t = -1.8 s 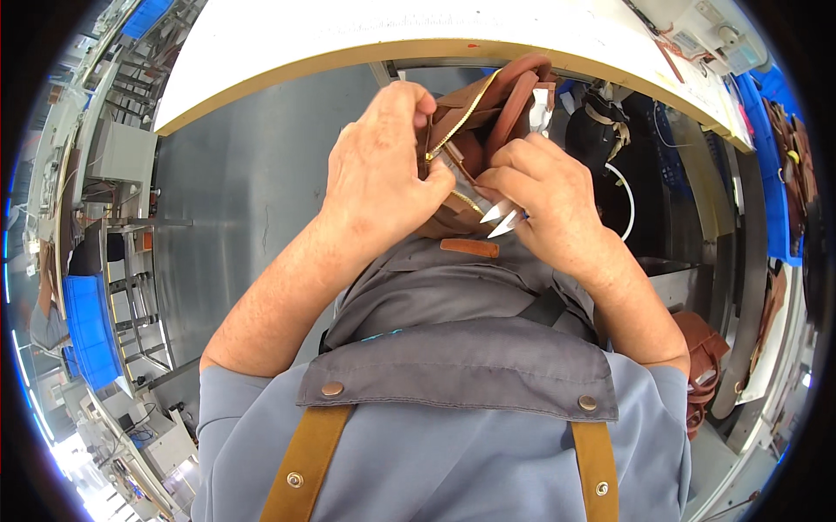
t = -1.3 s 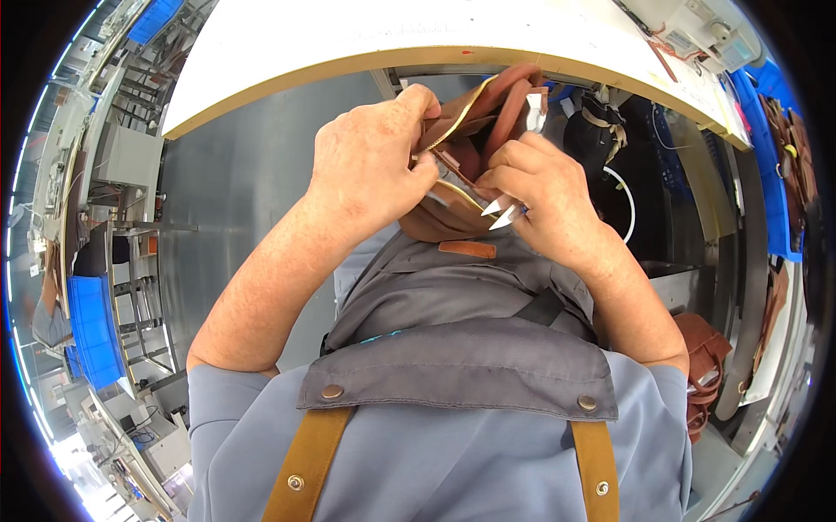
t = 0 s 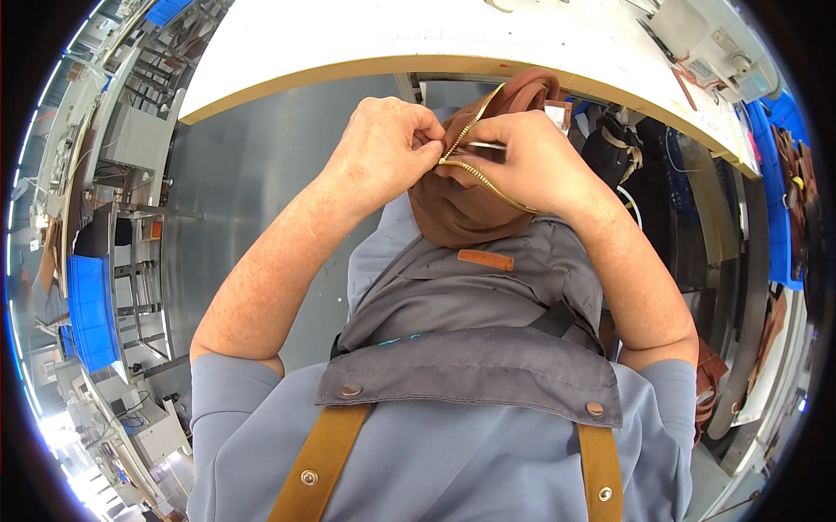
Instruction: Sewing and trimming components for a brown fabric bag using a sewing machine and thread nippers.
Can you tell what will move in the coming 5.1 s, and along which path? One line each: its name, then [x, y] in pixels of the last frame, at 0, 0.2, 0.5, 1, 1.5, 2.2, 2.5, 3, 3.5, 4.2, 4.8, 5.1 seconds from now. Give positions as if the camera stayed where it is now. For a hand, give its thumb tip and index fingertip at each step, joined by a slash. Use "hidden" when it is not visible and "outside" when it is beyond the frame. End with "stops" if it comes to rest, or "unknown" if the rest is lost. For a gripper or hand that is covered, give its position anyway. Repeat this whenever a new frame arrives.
brown fabric zipper bag with white lining: [473, 176] [475, 175] [489, 176] [523, 165] [494, 175] [495, 175] [503, 175] [500, 178] [505, 179] [508, 174] [513, 179] [495, 174]
metal thread nippers: [486, 150] [483, 152] [528, 169] [539, 199] [512, 201] [541, 169] [547, 140] [540, 132] [536, 131] [548, 143] [534, 139] [522, 164]
left hand: [432, 147]/[432, 138] [434, 143]/[430, 140] [436, 146]/[437, 142] [510, 179]/[514, 141] [468, 120]/[478, 113] [488, 120]/[477, 124] [501, 131]/[492, 138] [492, 132]/[493, 139] [500, 137]/[500, 144] [500, 127]/[496, 131] [504, 136]/[502, 144] [494, 110]/[490, 113]
right hand: [458, 167]/[461, 149] [476, 158]/[478, 149] [535, 170]/[530, 161] [522, 207]/[529, 160] [496, 204]/[496, 166] [503, 169]/[505, 157] [513, 132]/[505, 144] [508, 138]/[503, 155] [507, 140]/[502, 156] [513, 130]/[500, 155] [508, 147]/[502, 162] [493, 162]/[500, 147]

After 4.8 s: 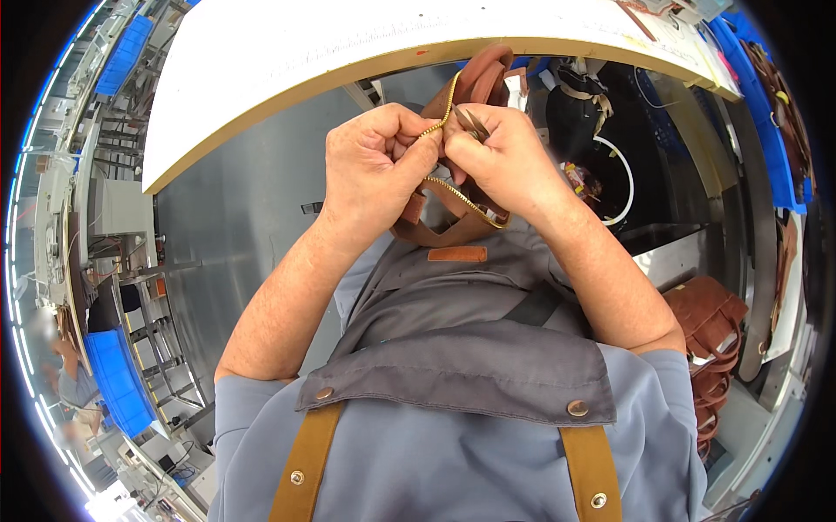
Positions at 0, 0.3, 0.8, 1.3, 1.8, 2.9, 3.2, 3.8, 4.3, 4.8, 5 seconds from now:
brown fabric zipper bag with white lining: [457, 176] [436, 176] [427, 175] [488, 167] [575, 186] [540, 191] [539, 193] [542, 192] [537, 187] stops
metal thread nippers: [472, 125] [463, 157] [411, 143] [529, 164] [630, 158] [583, 151] [580, 145] [573, 140] [582, 153] [559, 164] [559, 158]
left hand: [434, 134]/[435, 143] [416, 109]/[416, 113] [370, 149]/[366, 131] [462, 138]/[464, 140] [579, 153]/[570, 149] [522, 139]/[520, 122] [517, 144]/[522, 125] [530, 144]/[513, 139] [515, 152]/[506, 138] [527, 129]/[515, 130] [516, 128]/[507, 127]
right hand: [444, 143]/[444, 159] [430, 165]/[436, 145] [413, 148]/[419, 139] [522, 157]/[522, 151] [602, 159]/[599, 144] [547, 159]/[548, 143] [543, 157]/[546, 143] [542, 154]/[543, 143] [539, 161]/[544, 155] [540, 157]/[543, 145] [541, 150]/[547, 144]

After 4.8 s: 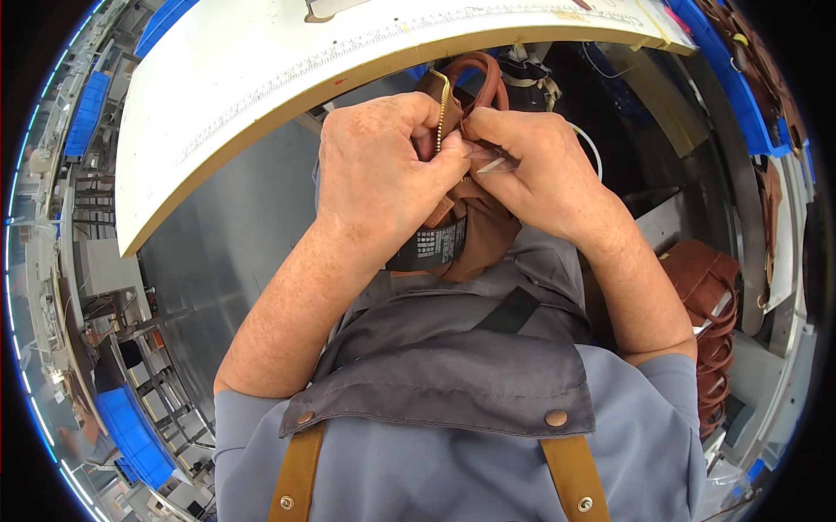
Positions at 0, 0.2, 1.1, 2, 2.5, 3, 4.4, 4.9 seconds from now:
brown fabric zipper bag with white lining: [470, 189] [470, 188] [465, 184] [460, 177] [451, 185] [464, 185] [460, 157] [453, 154]
metal thread nippers: [492, 162] [492, 155] [496, 137] [466, 144] [467, 162] [478, 155] [559, 168] [561, 154]
left hand: [450, 134]/[438, 137] [439, 135]/[430, 136] [446, 131]/[430, 136] [450, 132]/[455, 136] [451, 140]/[446, 150] [418, 151]/[398, 152] [500, 150]/[506, 158] [503, 146]/[488, 158]
right hand: [471, 160]/[473, 146] [472, 152]/[477, 144] [462, 136]/[461, 117] [446, 110]/[468, 118] [447, 129]/[479, 140] [459, 158]/[462, 140] [507, 141]/[509, 122] [505, 134]/[505, 122]

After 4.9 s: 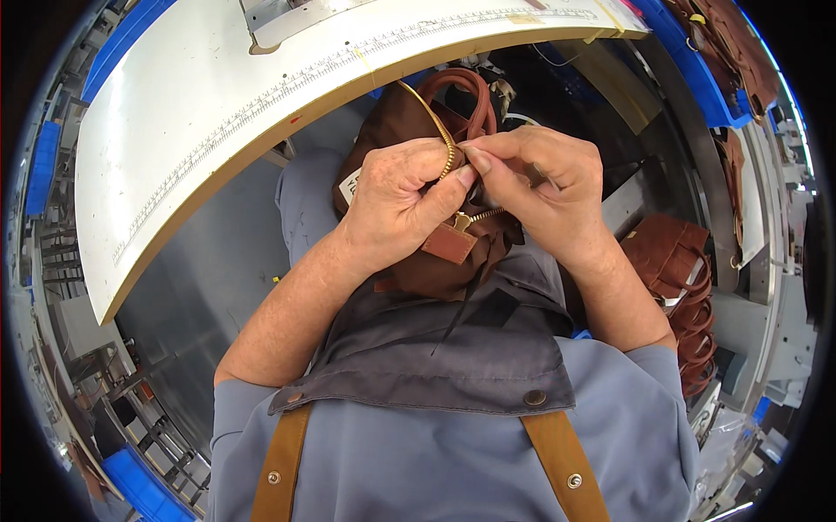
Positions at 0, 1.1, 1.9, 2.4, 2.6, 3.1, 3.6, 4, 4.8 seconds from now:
brown fabric zipper bag with white lining: [425, 189] [435, 161] [438, 158] [433, 154] [434, 153] [430, 156] [441, 170] [441, 176] [442, 183]
metal thread nippers: [533, 177] [526, 145] [528, 144] [527, 134] [533, 138] [544, 148] [537, 142] [511, 137] [539, 121]
left hand: [474, 176]/[459, 187] [516, 158]/[503, 169] [518, 160]/[500, 173] [536, 154]/[509, 174] [536, 153]/[510, 173] [506, 161]/[518, 155] [490, 159]/[485, 180] [480, 156]/[479, 178] [448, 196]/[423, 226]
right hand: [475, 163]/[475, 151] [559, 182]/[547, 132] [553, 189]/[546, 129] [561, 178]/[571, 174] [562, 174]/[567, 166] [520, 146]/[505, 124] [497, 140]/[496, 127] [465, 145]/[491, 149] [483, 117]/[499, 130]

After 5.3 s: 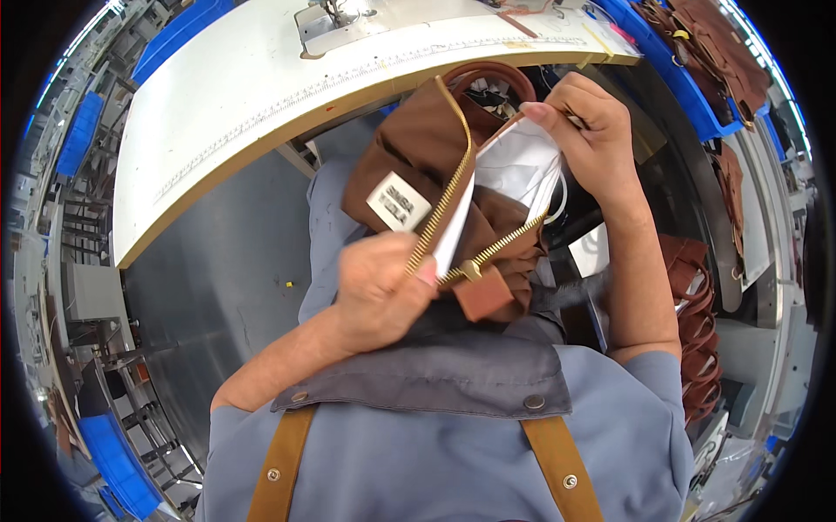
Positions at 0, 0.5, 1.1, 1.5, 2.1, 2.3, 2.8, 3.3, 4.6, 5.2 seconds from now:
brown fabric zipper bag with white lining: [451, 196] [456, 247] [455, 224] [444, 219] [431, 208] [438, 215] [442, 229] [452, 222] [455, 221] [452, 214]
metal thread nippers: [576, 121] [506, 266] [558, 185] [536, 172] [466, 249] [480, 242] [466, 201] [444, 244] [445, 225] [410, 224]
left hand: [433, 261]/[424, 290] [437, 231]/[418, 269] [427, 279]/[418, 298] [442, 280]/[423, 303] [418, 238]/[395, 261] [425, 267]/[394, 289] [432, 291]/[406, 302] [384, 222]/[363, 236] [389, 246]/[395, 218] [362, 238]/[362, 218]
right hand: [526, 112]/[549, 121] [469, 257]/[487, 250] [518, 175]/[534, 186] [503, 186]/[509, 154] [467, 225]/[464, 220] [472, 218]/[473, 210] [449, 207]/[439, 169] [417, 225]/[431, 216] [433, 219]/[421, 206] [402, 243]/[401, 227]

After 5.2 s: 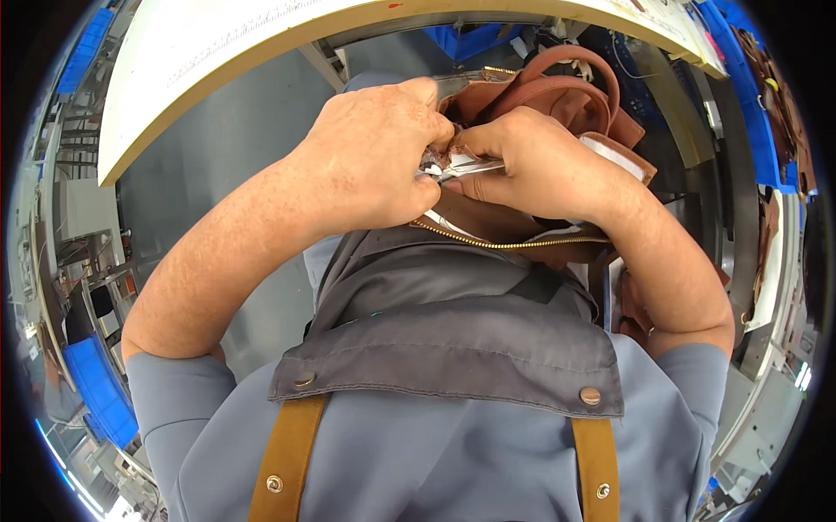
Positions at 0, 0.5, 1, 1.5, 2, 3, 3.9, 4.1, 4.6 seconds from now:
brown fabric zipper bag with white lining: [529, 170] [500, 154] [513, 161] [512, 141] [523, 154] [521, 181] [494, 211] [526, 170] [598, 109]
metal thread nippers: [473, 167] [442, 199] [472, 197] [507, 196] [476, 133] [685, 243] hidden hidden hidden
left hand: [411, 172]/[415, 147] [392, 199]/[385, 189] [410, 226]/[399, 218] [415, 171]/[399, 169] [442, 180]/[428, 186] [366, 154]/[375, 136] [297, 104]/[299, 126] [250, 137]/[282, 131] [507, 182]/[473, 133]
right hand: [460, 188]/[459, 167] [443, 187]/[431, 179] [492, 149]/[471, 136] [481, 191]/[476, 167] [476, 132]/[505, 121] [634, 228]/[646, 236] [668, 314]/[680, 308] [748, 246]/[741, 226] unknown

